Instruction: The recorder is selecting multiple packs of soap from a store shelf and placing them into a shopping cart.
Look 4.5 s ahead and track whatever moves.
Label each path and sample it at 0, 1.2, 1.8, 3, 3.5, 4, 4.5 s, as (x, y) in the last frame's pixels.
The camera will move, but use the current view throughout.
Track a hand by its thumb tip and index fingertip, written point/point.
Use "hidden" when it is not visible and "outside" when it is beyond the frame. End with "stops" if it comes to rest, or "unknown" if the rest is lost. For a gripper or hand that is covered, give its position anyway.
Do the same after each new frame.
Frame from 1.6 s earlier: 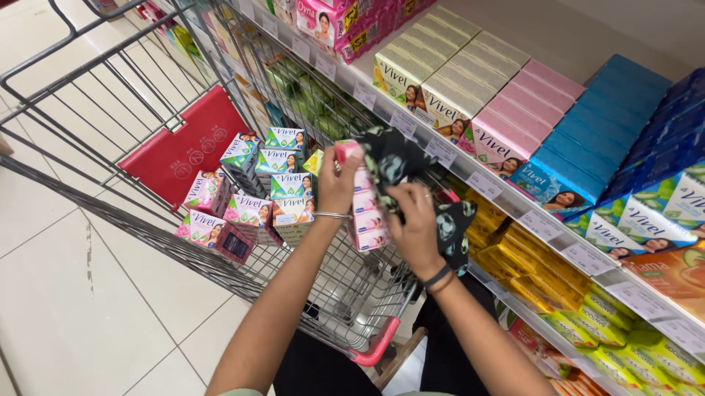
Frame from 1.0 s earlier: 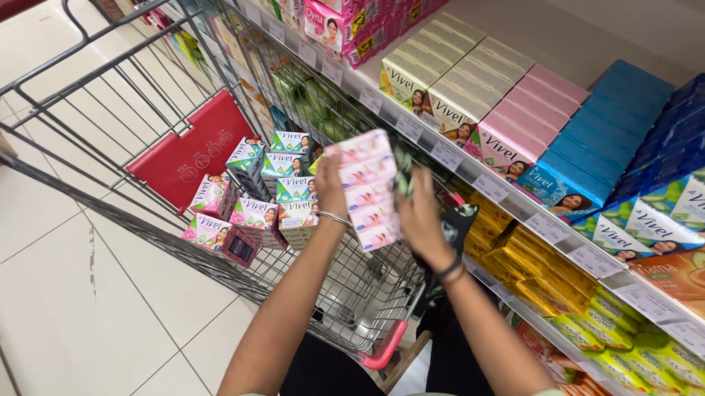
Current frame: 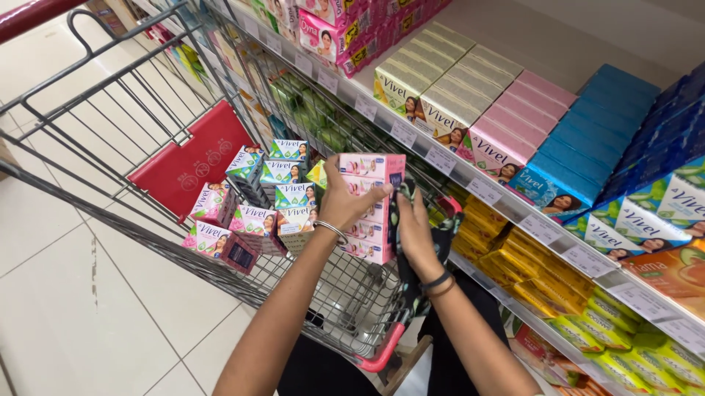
pink Vivel soap multipack: (369, 207) (379, 205) (378, 221) (390, 221) (362, 204) (376, 206) (379, 201)
black patterned cloth: (419, 247) (419, 246) (414, 237) (425, 221) (410, 244) (423, 248) (424, 257)
left hand: (388, 190)/(341, 159) (373, 169)/(365, 155) (399, 227)/(387, 181) (416, 218)/(373, 174) (376, 189)/(342, 155) (382, 201)/(356, 157) (385, 195)/(359, 150)
right hand: (401, 192)/(399, 181) (412, 180)/(390, 179) (393, 194)/(395, 173) (431, 168)/(414, 171) (405, 204)/(385, 212) (399, 191)/(380, 196) (398, 203)/(383, 207)

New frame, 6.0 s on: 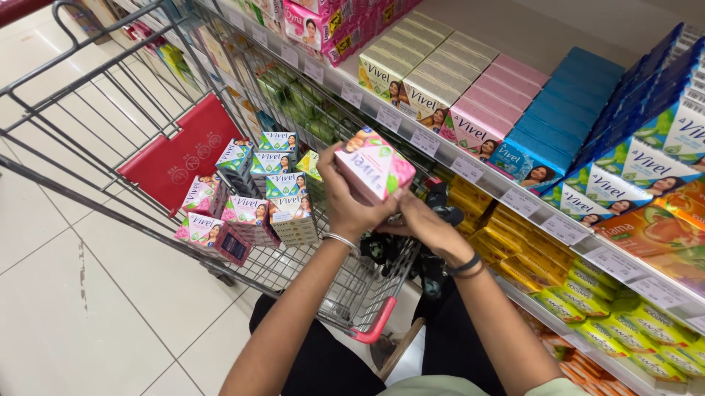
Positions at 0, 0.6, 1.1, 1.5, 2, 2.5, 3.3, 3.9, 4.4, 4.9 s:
pink Vivel soap multipack: (373, 174) (493, 80) (533, 70) (530, 82) (524, 70) (573, 40) (533, 70) (528, 77) (530, 75) (543, 65)
left hand: (400, 190)/(339, 144) (481, 125)/(472, 43) (497, 109)/(511, 40) (490, 120)/(485, 73) (523, 93)/(527, 58) (512, 114)/(542, 84) (492, 117)/(481, 85) (492, 137)/(487, 85) (492, 131)/(493, 79) (477, 89)/(512, 64)
right hand: (406, 196)/(393, 187) (537, 132)/(530, 65) (544, 97)/(585, 46) (536, 99)/(548, 77) (550, 101)/(545, 85) (633, 76)/(544, 77) (563, 91)/(538, 98) (520, 120)/(554, 76) (504, 135)/(553, 76) (512, 79)/(563, 63)

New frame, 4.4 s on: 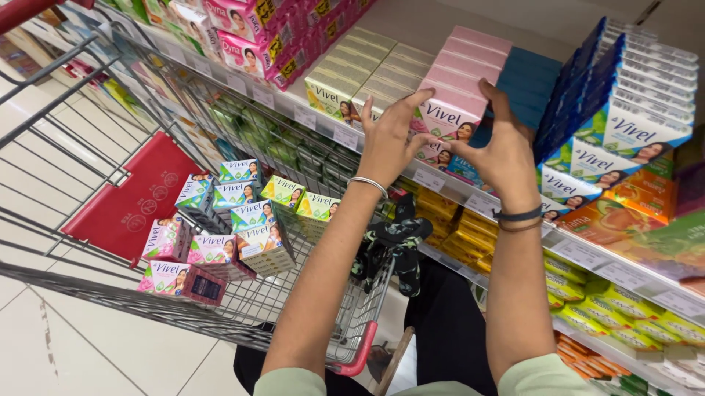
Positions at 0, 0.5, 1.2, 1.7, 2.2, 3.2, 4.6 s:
pink Vivel soap multipack: (463, 82) (475, 69) (479, 50) (474, 53) (469, 56) (490, 65) (494, 61)
left hand: (436, 140)/(428, 90) (418, 98)/(447, 71) (450, 60)/(465, 26) (455, 53)/(460, 29) (443, 62)/(453, 42) (489, 104)/(489, 70) (486, 78)/(492, 70)
right hand: (448, 143)/(484, 82) (450, 86)/(496, 65) (481, 59)/(505, 34) (485, 49)/(504, 28) (489, 61)/(482, 60) (523, 97)/(522, 96) (530, 112)/(512, 86)

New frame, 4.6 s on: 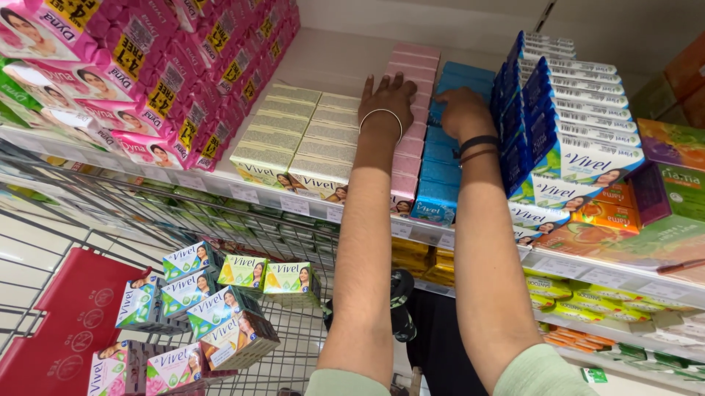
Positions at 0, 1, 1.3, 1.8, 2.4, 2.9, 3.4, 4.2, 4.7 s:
black patterned cloth: (399, 299) (399, 299) (399, 299) (399, 299) (399, 299) (399, 299) (342, 346) outside (272, 387)
cream and brown Vivel soap multipack: (238, 341) (238, 341) (238, 341) (238, 341) (238, 341) (232, 340) (296, 318) (268, 315) (241, 301)
left hand: (408, 98)/(412, 88) (409, 99)/(415, 89) (415, 96)/(416, 90) (397, 116)/(405, 107) (198, 331)/(192, 321) (206, 353)/(201, 330) (281, 360)/(260, 314) (271, 353)/(247, 327) (222, 320)/(190, 312)
right hand: (460, 122)/(436, 98) (454, 124)/(437, 114) (453, 132)/(436, 117) (420, 140)/(414, 129) (216, 341)/(215, 325) (239, 367)/(210, 327) (335, 333)/(332, 314) (284, 344)/(264, 315) (271, 310)/(280, 287)

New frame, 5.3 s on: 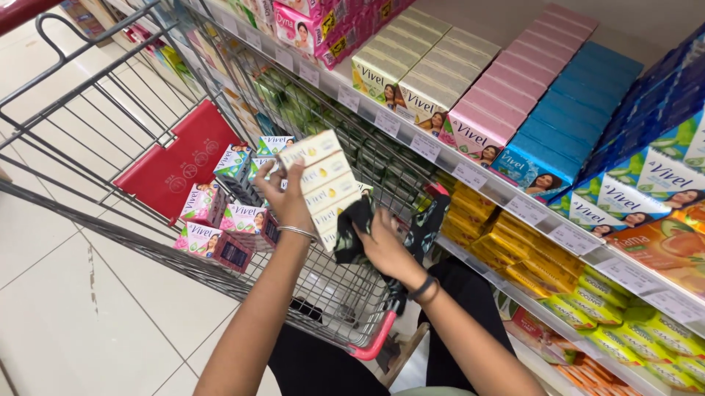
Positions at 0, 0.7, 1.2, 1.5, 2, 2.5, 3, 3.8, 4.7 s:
black patterned cloth: (386, 236) (397, 249) (395, 233) (370, 253) (400, 235) (403, 225) (402, 229) (405, 234) (406, 247)
cream and brown Vivel soap multipack: (326, 189) (337, 197) (361, 209) (349, 190) (349, 192) (358, 209) (362, 201) (362, 178) (385, 196)
left hand: (300, 164)/(283, 161) (311, 168)/(302, 172) (363, 195)/(347, 172) (340, 177)/(327, 156) (332, 180)/(331, 154) (363, 212)/(338, 171) (361, 215)/(354, 177) (396, 197)/(320, 157) (376, 219)/(359, 154)
right hand: (357, 224)/(366, 208) (376, 205)/(366, 204) (392, 160)/(377, 162) (359, 218)/(354, 206) (380, 201)/(370, 189) (389, 188)/(393, 171) (385, 183)/(399, 158) (401, 194)/(394, 191) (399, 167)/(389, 156)

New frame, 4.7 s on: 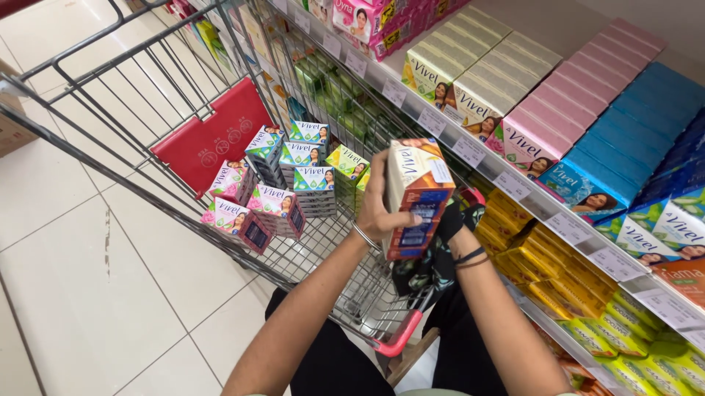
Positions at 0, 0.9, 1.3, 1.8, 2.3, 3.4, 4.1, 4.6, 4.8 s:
black patterned cloth: (432, 251) (445, 223) (450, 222) (437, 252) stops
cream and brown Vivel soap multipack: (416, 196) (396, 174) (402, 177) (427, 194) (427, 187) (574, 0) (552, 27) (566, 28) (564, 30)
left hand: (413, 218)/(402, 150) (407, 194)/(363, 137) (410, 198)/(372, 136) (422, 235)/(415, 154) (403, 205)/(439, 173) (534, 4)/outside (525, 18)/(544, 3) (526, 32)/(543, 27) (519, 41)/(540, 32)
right hand: (435, 168)/(426, 155) (451, 177)/(479, 160) (426, 230)/(420, 208) (460, 183)/(410, 201) (501, 189)/(443, 168) outside/(597, 7) (579, 20)/(575, 30) (577, 43)/(560, 38) (573, 44)/(560, 43)

